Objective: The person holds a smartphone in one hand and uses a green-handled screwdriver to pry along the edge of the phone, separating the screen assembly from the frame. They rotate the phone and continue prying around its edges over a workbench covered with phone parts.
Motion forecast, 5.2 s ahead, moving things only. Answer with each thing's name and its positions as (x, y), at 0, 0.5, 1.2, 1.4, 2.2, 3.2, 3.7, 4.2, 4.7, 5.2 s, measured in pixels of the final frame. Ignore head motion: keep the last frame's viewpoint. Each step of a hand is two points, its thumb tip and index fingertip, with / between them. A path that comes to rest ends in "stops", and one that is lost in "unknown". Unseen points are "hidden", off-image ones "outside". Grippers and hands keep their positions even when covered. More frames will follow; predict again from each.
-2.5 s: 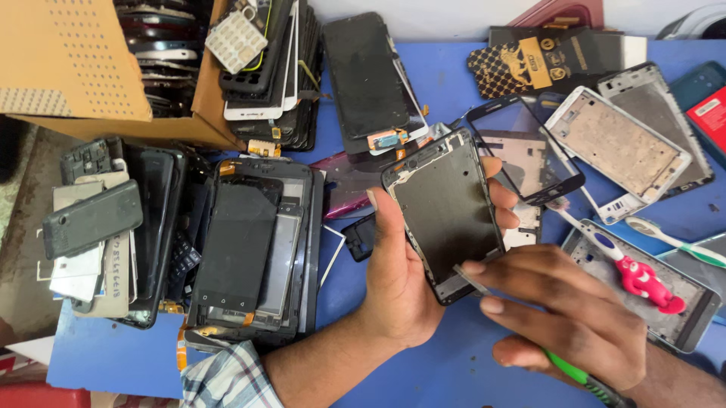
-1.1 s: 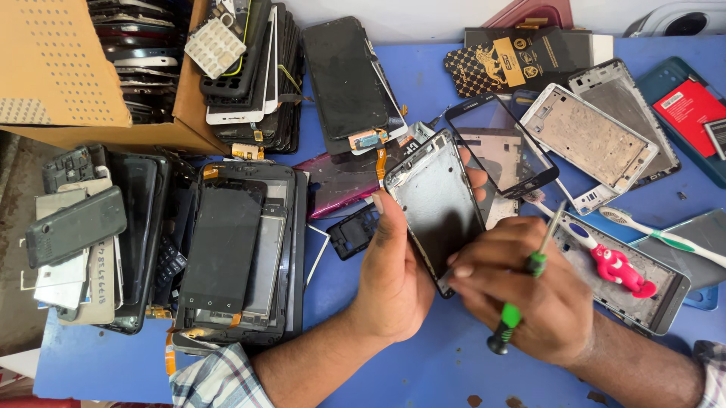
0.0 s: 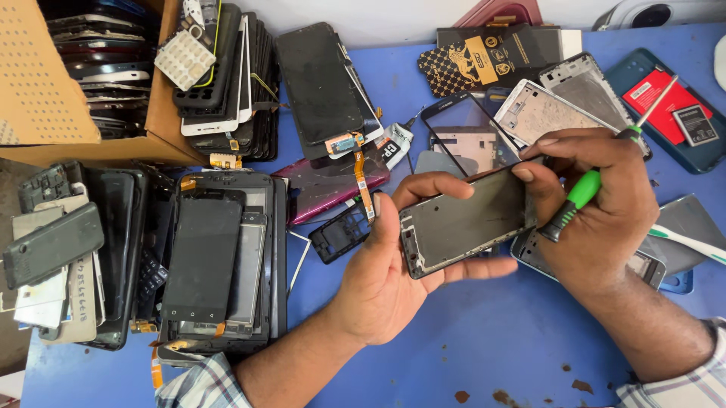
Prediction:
black smartphone frame: (471, 219) (452, 187) (439, 175) (440, 177) (446, 179) (443, 178) (437, 183) (446, 179) (447, 180) (451, 182)
green-handled screwdriver: (596, 176) (630, 263) (502, 324) (495, 322) (489, 322) (478, 327) (483, 309) (495, 330) (488, 326) (488, 318)
left hand: (374, 198)/(463, 196) (368, 193)/(440, 155) (354, 198)/(427, 143) (339, 185)/(431, 145) (365, 200)/(441, 156) (362, 210)/(442, 172) (369, 205)/(444, 179) (362, 212)/(436, 184) (371, 208)/(450, 181) (376, 211)/(453, 187)
right hand: (527, 164)/(559, 152) (607, 269)/(591, 217) (470, 293)/(450, 270) (460, 298)/(451, 270) (442, 285)/(434, 265) (440, 282)/(429, 267) (445, 270)/(439, 245) (445, 292)/(446, 278) (436, 291)/(434, 271) (440, 280)/(438, 258)

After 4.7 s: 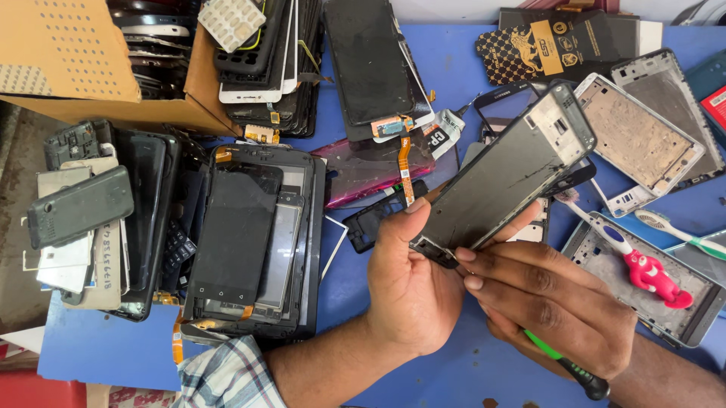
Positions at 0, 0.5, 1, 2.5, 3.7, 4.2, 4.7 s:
black smartphone frame: (503, 178) (505, 180) (510, 179) (495, 157) (515, 168) (508, 169) (495, 165)
green-handled screwdriver: (533, 338) (530, 329) (560, 348) (531, 333) (549, 337) (537, 340) (526, 339)
left hand: (415, 200)/(502, 178) (419, 203)/(503, 185) (412, 200)/(504, 185) (398, 175)/(484, 166) (428, 188)/(497, 184) (421, 184)/(492, 179) (404, 183)/(481, 173)
right hand: (474, 294)/(478, 274) (477, 282)/(482, 260) (508, 318)/(514, 281) (469, 284)/(486, 263) (496, 283)/(494, 268) (482, 285)/(487, 267) (468, 287)/(480, 268)

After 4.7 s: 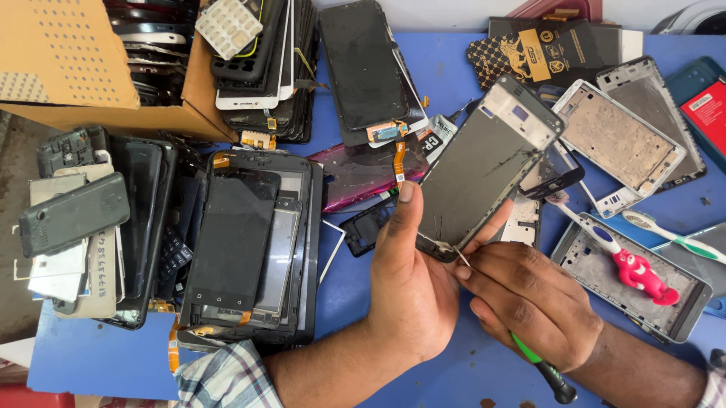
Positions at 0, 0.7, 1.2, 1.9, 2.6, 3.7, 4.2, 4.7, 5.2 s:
black smartphone frame: (485, 169) (492, 168) (499, 169) (510, 177) (498, 170) (484, 187) (482, 189) (481, 195) (489, 208)
green-handled screwdriver: (518, 339) (540, 320) (513, 342) (556, 354) (513, 339) (534, 281) (522, 289) (520, 305) (533, 286)
left hand: (398, 188)/(472, 177) (410, 185)/(471, 174) (401, 190)/(482, 173) (419, 194)/(490, 194) (411, 200)/(480, 183) (442, 198)/(462, 242) (434, 203)/(489, 222) (443, 203)/(476, 237) (473, 219)/(497, 242)
right hand: (462, 289)/(473, 270) (496, 281)/(490, 270) (486, 297)/(484, 277) (526, 306)/(503, 291) (495, 295)/(494, 286) (473, 264)/(478, 241) (471, 268)/(474, 247) (471, 270)/(478, 255) (495, 250)/(503, 230)

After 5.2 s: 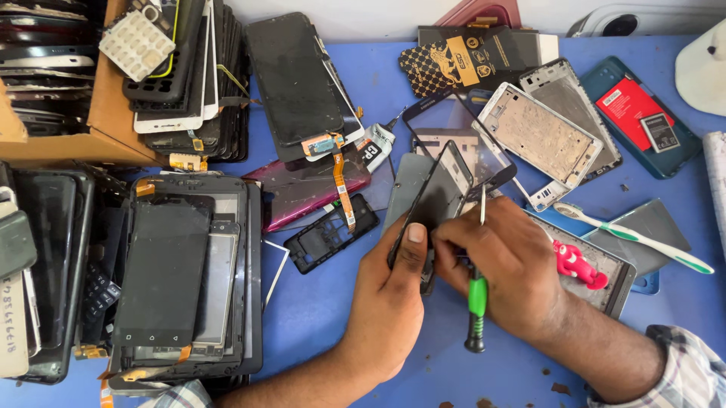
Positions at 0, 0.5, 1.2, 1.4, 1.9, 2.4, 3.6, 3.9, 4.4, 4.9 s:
black smartphone frame: (434, 207) (414, 186) (418, 176) (428, 175) (432, 177) (439, 180) (425, 177) (434, 177) stops
green-handled screwdriver: (478, 279) (511, 251) (502, 280) (481, 281) (476, 288) (472, 296) (482, 294) (482, 297) (473, 298) (471, 297)
left hand: (419, 220)/(446, 239) (370, 211)/(418, 204) (370, 197)/(408, 205) (395, 217)/(429, 177) (401, 218)/(436, 174) (403, 227)/(440, 186) (393, 219)/(429, 187) (405, 222)/(434, 180) (416, 233)/(447, 176) (411, 218)/(454, 199)
right hand: (443, 248)/(446, 228) (455, 211)/(481, 204) (443, 243)/(462, 234) (421, 255)/(444, 247) (430, 257)/(448, 255) (434, 262)/(445, 260) (435, 263)/(455, 265) (440, 269)/(457, 265) (437, 270)/(450, 264) (436, 266)/(450, 263)

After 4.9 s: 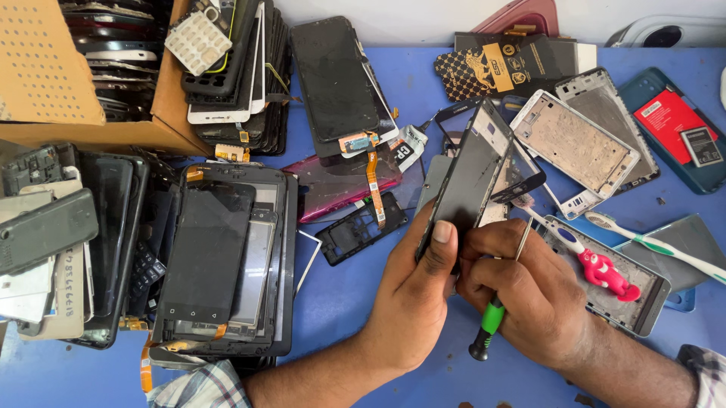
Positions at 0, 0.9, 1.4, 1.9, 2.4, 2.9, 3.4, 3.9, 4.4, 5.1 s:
black smartphone frame: (468, 184) (472, 183) (457, 183) (459, 182) (466, 191) (469, 191) (471, 217) (421, 171) (436, 176) (460, 172)
green-handled screwdriver: (497, 304) (492, 310) (508, 296) (502, 296) (492, 296) (498, 292) (544, 262) (555, 244) (566, 256) (589, 319)
left hand: (441, 220)/(484, 205) (452, 222)/(486, 227) (429, 214)/(461, 228) (437, 209)/(448, 160) (451, 220)/(451, 167) (452, 223)/(455, 169) (449, 220)/(466, 185) (399, 193)/(411, 146) (395, 187)/(419, 155) (420, 205)/(433, 162)
right hand: (461, 271)/(477, 268) (465, 270)/(481, 271) (458, 259)/(470, 251) (461, 263)/(473, 258) (466, 270)/(467, 253) (461, 260)/(473, 251) (500, 217)/(519, 214) (510, 198)/(533, 193) (525, 202)/(540, 188) (564, 293)/(527, 221)

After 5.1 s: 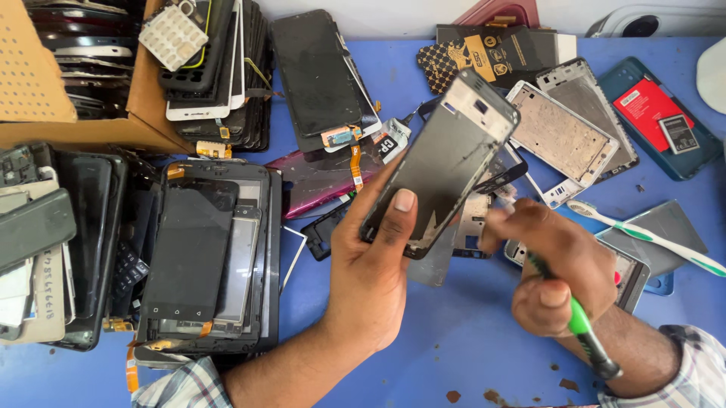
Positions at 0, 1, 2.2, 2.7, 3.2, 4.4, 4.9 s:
black smartphone frame: (442, 164) (426, 143) (416, 148) (416, 153) (418, 152) (429, 158) (436, 168)
green-handled screwdriver: (567, 304) (494, 287) (490, 287) (496, 290) (498, 290) (508, 244) (495, 244)
left hand: (403, 198)/(416, 155) (390, 190)/(399, 147) (392, 187)/(407, 165) (393, 188)/(407, 166) (394, 190)/(408, 170) (409, 198)/(420, 175) (428, 207)/(436, 180)
right hand: (543, 279)/(508, 210) (448, 249)/(469, 235) (453, 243)/(455, 228) (458, 247)/(458, 230) (460, 242)/(459, 229) (459, 222)/(468, 206) (448, 228)/(459, 209)

